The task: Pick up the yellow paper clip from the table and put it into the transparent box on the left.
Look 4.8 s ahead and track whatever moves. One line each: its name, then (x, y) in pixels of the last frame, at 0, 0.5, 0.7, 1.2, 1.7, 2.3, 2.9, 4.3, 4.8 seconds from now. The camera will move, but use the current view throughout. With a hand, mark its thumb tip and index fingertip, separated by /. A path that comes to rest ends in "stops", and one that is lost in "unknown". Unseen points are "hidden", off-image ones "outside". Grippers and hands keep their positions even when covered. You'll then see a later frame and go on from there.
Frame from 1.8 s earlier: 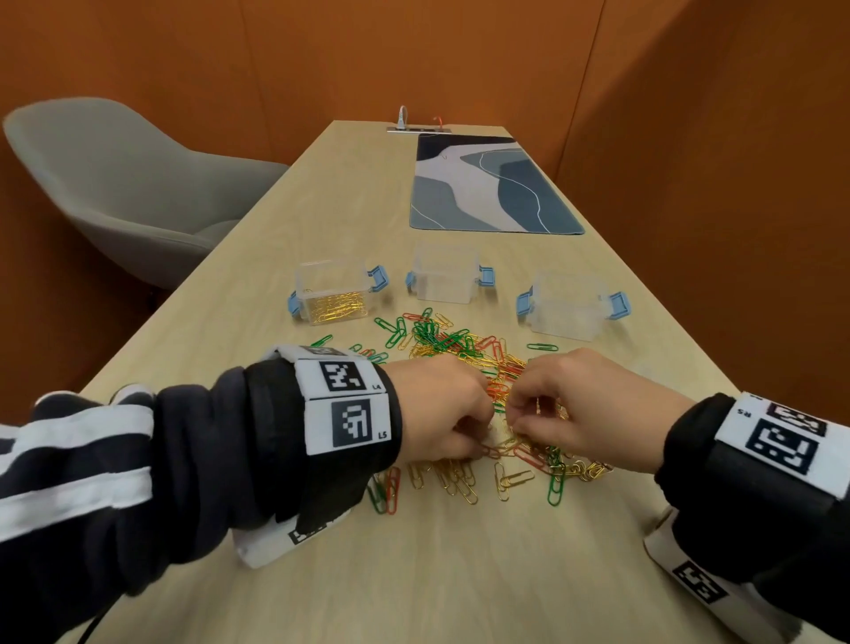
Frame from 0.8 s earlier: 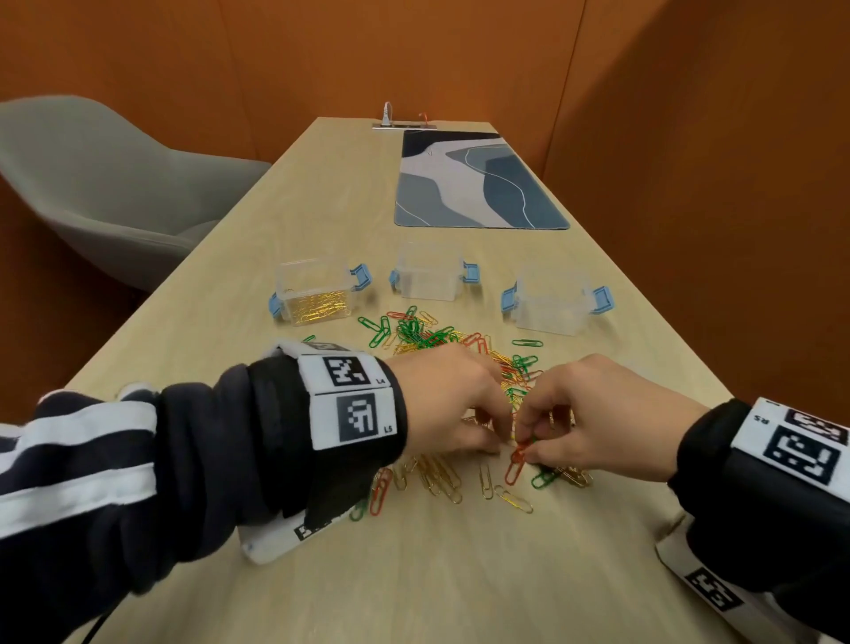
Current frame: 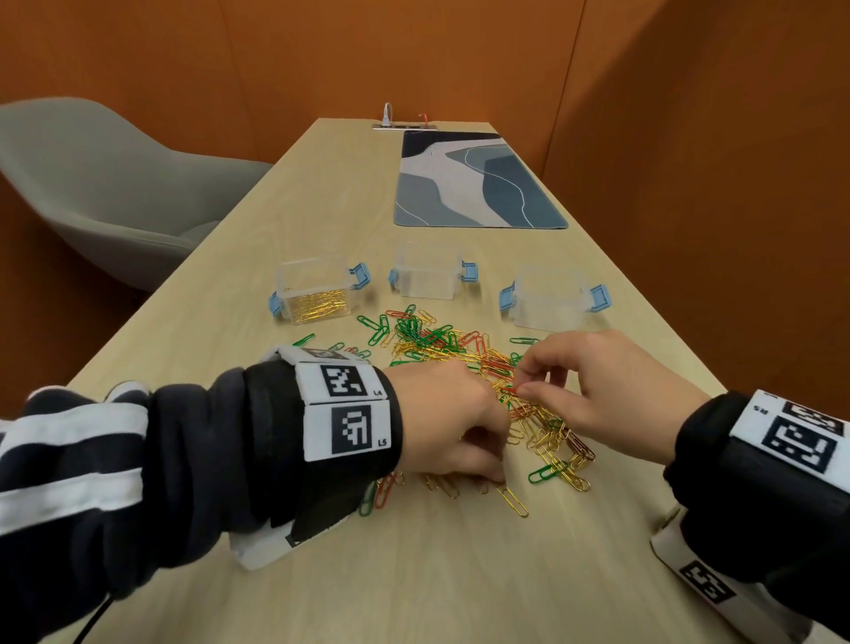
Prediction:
left hand: (513, 472)/(507, 457) (494, 455)/(488, 455) (497, 436)/(492, 432) (509, 475)/(496, 448) (479, 406)/(472, 407) (476, 424)/(507, 432) (512, 461)/(566, 462) (388, 497)/(396, 480) (384, 477)/(393, 471)
right hand: (510, 382)/(510, 392) (512, 368)/(512, 373) (533, 432)/(546, 436) (538, 451)/(541, 456) (518, 528)/(521, 488) (544, 426)/(550, 429) (567, 435)/(556, 440) (478, 533)/(450, 425) (455, 522)/(434, 426)

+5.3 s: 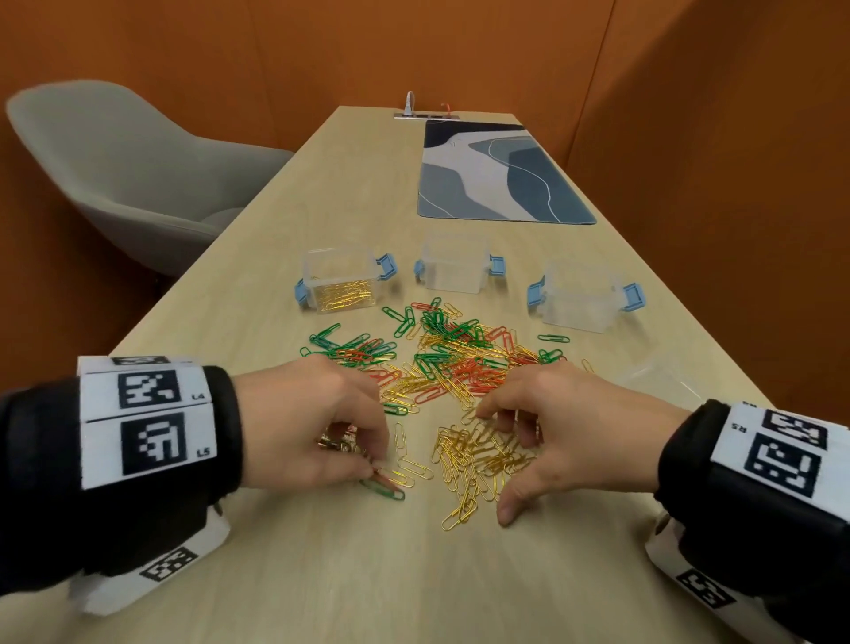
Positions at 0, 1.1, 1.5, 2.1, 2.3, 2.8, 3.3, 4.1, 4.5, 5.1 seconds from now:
bunch of yellow paper clips: (475, 454) (466, 447) (421, 412) hidden hidden hidden (466, 452) (414, 394) (380, 345) hidden
left hand: (395, 474)/(393, 466) (466, 451)/(459, 431) (436, 401)/(449, 413) (442, 374)/(401, 406) (461, 405)/(389, 436) (456, 460)/(481, 420) (461, 472)/(486, 424) (440, 378)/(436, 396) (420, 343)/(415, 357) (389, 280)/(385, 285)
right hand: (481, 526)/(477, 430) (477, 464)/(463, 448) (488, 402)/(471, 396) (446, 585)/(426, 541) outside/(393, 642) (444, 535)/(427, 542) (512, 529)/(475, 433) (490, 405)/(479, 407) (457, 394)/(468, 389) (511, 488)/(495, 451)

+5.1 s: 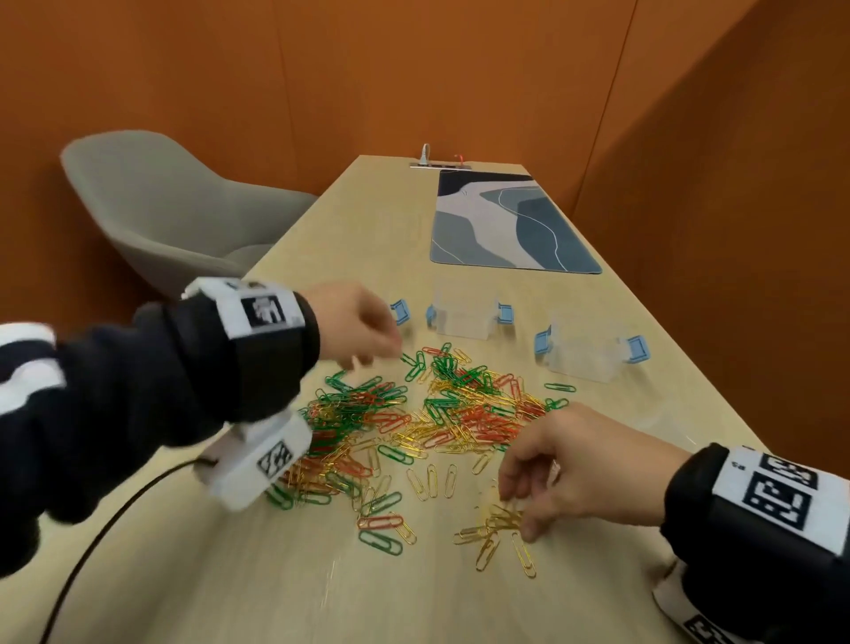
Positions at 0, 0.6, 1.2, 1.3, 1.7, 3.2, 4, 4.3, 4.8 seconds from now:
left hand: (402, 329)/(398, 332) (430, 451)/(428, 437) (444, 430)/(448, 426) (471, 441)/(468, 432) (466, 441)/(470, 428) (460, 459)/(463, 452) (419, 398)/(422, 386) (428, 429)/(450, 431) (399, 479)/(401, 439)
right hand: (516, 542)/(501, 502) (455, 470)/(434, 425) (485, 418)/(455, 404) (486, 425)/(457, 414) (504, 431)/(481, 426) (490, 537)/(485, 458) (478, 543)/(461, 454) (461, 532)/(453, 456) (471, 555)/(454, 456)

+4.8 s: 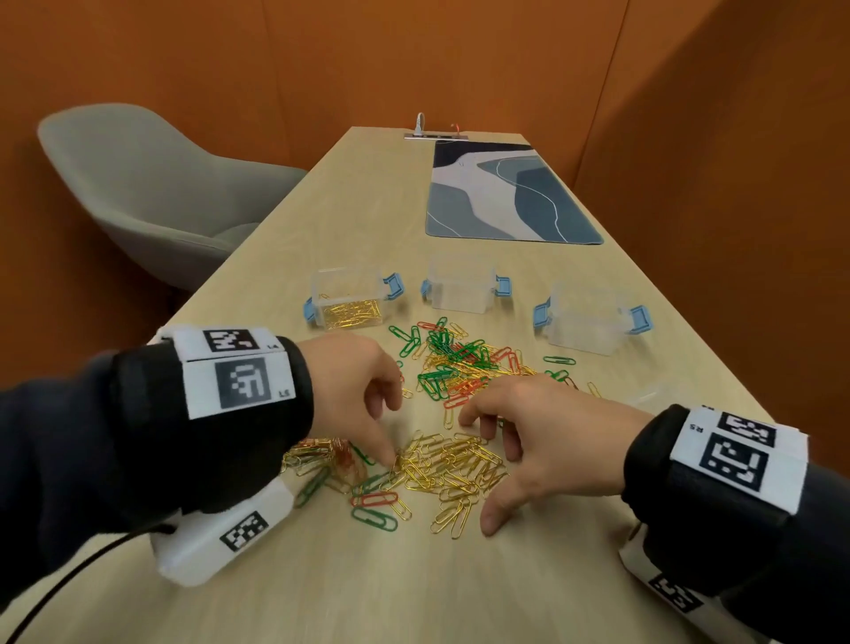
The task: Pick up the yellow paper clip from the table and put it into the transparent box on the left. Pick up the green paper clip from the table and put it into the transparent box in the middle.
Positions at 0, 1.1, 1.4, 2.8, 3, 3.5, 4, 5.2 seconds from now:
bunch of yellow paper clips: (449, 467) (443, 441) (430, 419) hidden hidden hidden hidden hidden
bunch of yellow paper clips: hidden hidden hidden (454, 463) (428, 441) (384, 414) (411, 450) (411, 396)
left hand: (395, 455)/(397, 415) (432, 437)/(445, 433) (440, 385)/(450, 415) (455, 486)/(453, 465) (430, 460)/(434, 451) (438, 385)/(426, 419) (443, 495)/(434, 467) (445, 373)/(444, 401)
right hand: (468, 529)/(451, 431) (463, 436)/(456, 428) (443, 405)/(440, 396) (449, 467)/(456, 470) (447, 442)/(460, 447) (448, 504)/(447, 430) (474, 491)/(480, 487) (417, 386)/(419, 371)

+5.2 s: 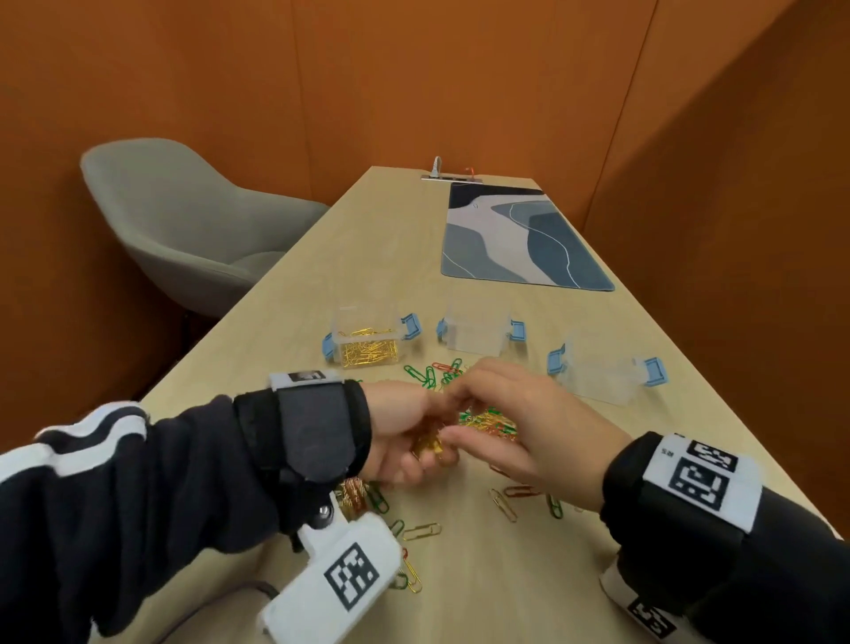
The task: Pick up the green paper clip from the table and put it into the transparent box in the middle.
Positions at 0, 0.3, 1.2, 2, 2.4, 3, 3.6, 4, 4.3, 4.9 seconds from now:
pile of mixed colored paper clips: (478, 422) (478, 422) (478, 422) (433, 453) (447, 462) (447, 462) (456, 459) (440, 482) (366, 472) (366, 472)
left hand: (461, 418)/(461, 448) (383, 271)/(397, 295) (344, 393)/(354, 377) (463, 391)/(478, 372) (289, 541)/(303, 484) (401, 616)/(414, 594) (446, 491)/(451, 409) (428, 432)/(431, 424) (421, 412)/(427, 410) (407, 505)/(416, 487)
right hand: (436, 433)/(437, 417) (490, 480)/(505, 415) (517, 427)/(528, 384) (499, 423)/(500, 403) (574, 514)/(588, 464) (557, 535)/(560, 480) (450, 496)/(433, 406) (482, 437)/(473, 430) (507, 420)/(500, 419) (441, 501)/(426, 473)

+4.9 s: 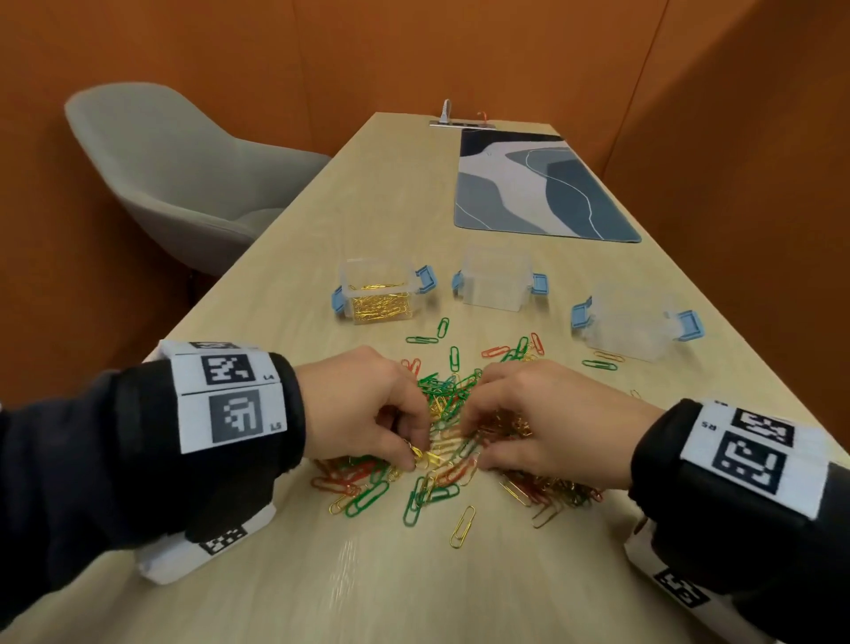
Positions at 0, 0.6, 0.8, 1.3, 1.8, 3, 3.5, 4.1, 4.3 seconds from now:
bunch of yellow paper clips: (417, 451) (364, 368) (333, 388) (355, 445) hidden (263, 465) (218, 471) (151, 481) (203, 461)
left hand: (427, 462)/(435, 444) (360, 359)/(374, 377) (352, 369)/(363, 385) (386, 490)/(394, 468) (373, 434)/(381, 433) (320, 526)/(291, 500) (312, 512)/(284, 502) (170, 559)/(154, 530) (195, 600)/(215, 546)
right hand: (464, 459)/(446, 430) (417, 458)/(395, 411) (399, 476)/(379, 419) (405, 461)/(378, 446) (436, 425)/(418, 419) (399, 469)/(393, 453) (395, 474)/(396, 462) (401, 457)/(395, 458) (399, 455)/(394, 455)

